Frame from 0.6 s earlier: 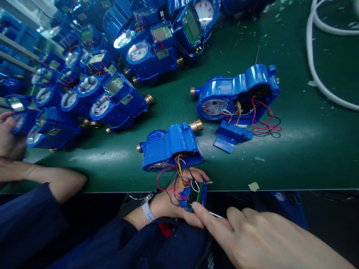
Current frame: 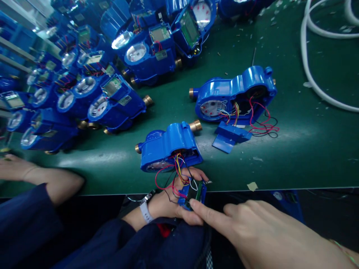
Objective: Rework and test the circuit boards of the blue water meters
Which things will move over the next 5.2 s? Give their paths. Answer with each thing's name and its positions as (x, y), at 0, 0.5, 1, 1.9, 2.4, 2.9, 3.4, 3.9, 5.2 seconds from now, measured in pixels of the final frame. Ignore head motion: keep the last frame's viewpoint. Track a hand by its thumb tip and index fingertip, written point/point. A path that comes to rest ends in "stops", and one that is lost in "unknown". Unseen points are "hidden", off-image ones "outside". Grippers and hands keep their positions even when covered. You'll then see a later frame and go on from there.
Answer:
left hand: (205, 231)/(198, 180) (202, 232)/(198, 179) (201, 234)/(198, 178) (204, 226)/(198, 177) (201, 227)/(197, 177) (199, 231)/(195, 176) (198, 233)/(193, 175) (195, 234)/(191, 176) (186, 234)/(190, 175)
right hand: (236, 225)/(194, 205) (220, 221)/(192, 200) (214, 210)/(189, 205) (229, 218)/(189, 199) (206, 209)/(181, 196) (233, 226)/(191, 204) (238, 230)/(193, 200) (242, 225)/(194, 200) (220, 212)/(186, 190)

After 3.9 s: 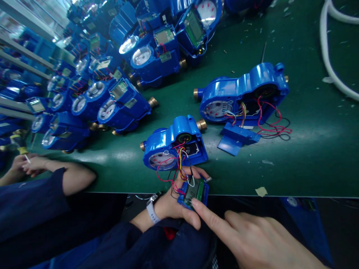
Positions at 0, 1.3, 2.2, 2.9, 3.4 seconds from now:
green-handled screwdriver: hidden hidden hidden (221, 212) (240, 215)
left hand: (198, 239)/(195, 179) (188, 238)/(193, 177) (197, 241)/(195, 178) (182, 236)/(196, 168) (181, 235)/(196, 170)
right hand: (249, 233)/(198, 203) (224, 218)/(189, 193) (228, 229)/(188, 203) (221, 208)/(199, 190) (232, 197)/(213, 183)

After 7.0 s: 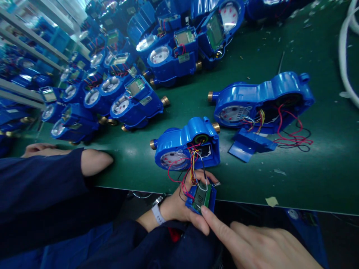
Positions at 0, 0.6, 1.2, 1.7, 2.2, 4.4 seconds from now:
left hand: (208, 246)/(206, 184) (202, 246)/(207, 185) (207, 248)/(208, 185) (206, 253)/(207, 185) (210, 247)/(208, 183) (207, 255)/(209, 185)
right hand: (248, 241)/(206, 214) (247, 232)/(203, 212) (242, 238)/(200, 213) (238, 235)/(197, 210) (239, 234)/(201, 209) (235, 232)/(205, 213)

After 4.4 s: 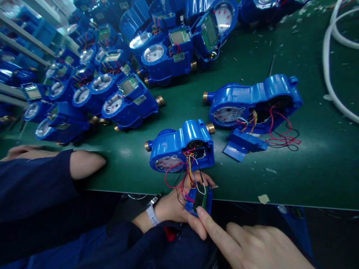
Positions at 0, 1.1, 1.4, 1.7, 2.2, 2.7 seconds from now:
right hand: (230, 231)/(201, 213) (241, 238)/(201, 213) (244, 236)/(201, 211) (244, 233)/(202, 209) (236, 226)/(201, 209) (229, 229)/(194, 212)

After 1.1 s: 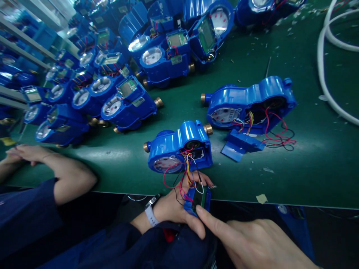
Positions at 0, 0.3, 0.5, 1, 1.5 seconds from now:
right hand: (239, 238)/(199, 213) (241, 236)/(199, 212) (241, 232)/(200, 209) (233, 226)/(199, 209) (227, 229)/(192, 212)

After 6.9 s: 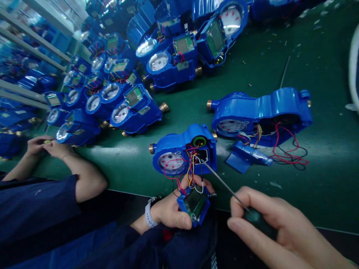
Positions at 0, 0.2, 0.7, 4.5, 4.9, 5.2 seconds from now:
LCD circuit board in blue holder: (194, 204) (193, 207) (193, 207) (184, 204) (181, 209) (190, 210)
green-handled screwdriver: (242, 205) (200, 202) (193, 204) hidden (319, 136) (319, 136)
left hand: (192, 228)/(204, 186) (196, 238)/(214, 188) (199, 241)/(209, 184) (171, 224)/(199, 170) (175, 226)/(195, 177) (182, 204)/(192, 190)
right hand: (226, 212)/(230, 220) (206, 212)/(197, 222) (199, 213)/(193, 221) unknown

